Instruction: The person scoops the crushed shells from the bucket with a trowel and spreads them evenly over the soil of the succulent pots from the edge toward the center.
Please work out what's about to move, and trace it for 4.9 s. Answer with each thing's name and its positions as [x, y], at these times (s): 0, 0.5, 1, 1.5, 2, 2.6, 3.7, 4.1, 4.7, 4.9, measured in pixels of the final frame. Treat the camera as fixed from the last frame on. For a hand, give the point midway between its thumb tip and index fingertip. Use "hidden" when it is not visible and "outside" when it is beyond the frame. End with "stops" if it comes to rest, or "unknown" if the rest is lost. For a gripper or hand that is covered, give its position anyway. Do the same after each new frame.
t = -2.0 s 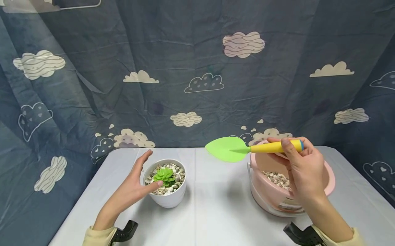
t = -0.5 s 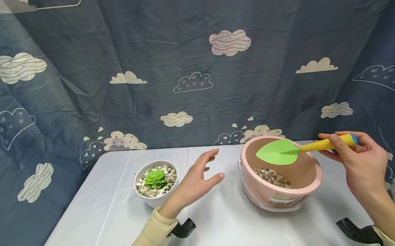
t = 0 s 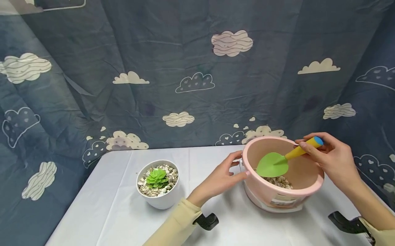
green trowel with yellow handle: [285, 159] [280, 160] [277, 161] [271, 164] [276, 163] [287, 158] [296, 152] [292, 147] [284, 147] [281, 148]
left hand: [251, 160] [261, 156] [259, 155] [259, 155] [258, 155] [258, 155] [258, 155] [258, 156] [245, 157] [237, 158]
right hand: [306, 142] [295, 141] [289, 137] [280, 141] [289, 137] [312, 135] [333, 132] [331, 132] [322, 131] [319, 132]

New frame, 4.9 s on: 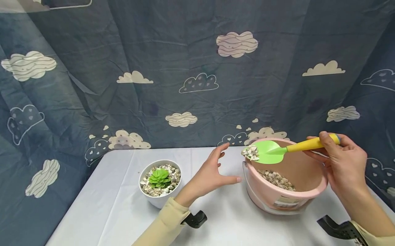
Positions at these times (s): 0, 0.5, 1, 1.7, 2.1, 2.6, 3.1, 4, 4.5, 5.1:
green trowel with yellow handle: [285, 150] [274, 151] [261, 151] [237, 155] [222, 157] [211, 160] [202, 162] [199, 166] stops
left hand: [241, 159] [224, 161] [201, 157] [170, 160] [163, 172] [160, 177] [159, 176] unknown
right hand: [324, 134] [315, 137] [299, 136] [271, 136] [252, 136] [241, 140] [229, 144] [220, 145] stops

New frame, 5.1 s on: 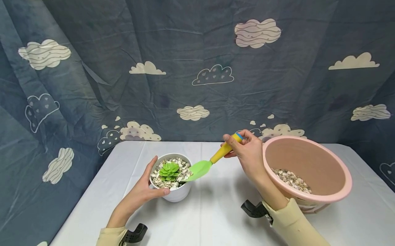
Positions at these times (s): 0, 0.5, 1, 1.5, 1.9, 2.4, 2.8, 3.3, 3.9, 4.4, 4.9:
green trowel with yellow handle: [210, 163] [211, 158] [207, 154] [202, 151] [200, 150] [201, 148] [203, 148] [201, 149] [215, 149] [252, 145] [301, 143]
right hand: [234, 139] [236, 134] [232, 131] [226, 129] [226, 129] [229, 130] [231, 131] [231, 135] [253, 138] [299, 138] [360, 136]

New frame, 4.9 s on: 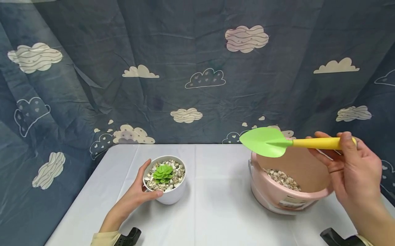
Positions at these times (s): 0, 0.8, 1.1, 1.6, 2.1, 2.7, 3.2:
green trowel with yellow handle: [289, 143] [301, 158] [295, 166] [293, 171] [288, 170] [283, 169] [283, 170]
right hand: [342, 135] [328, 134] [312, 137] [305, 139] [294, 139] [289, 137] [288, 139]

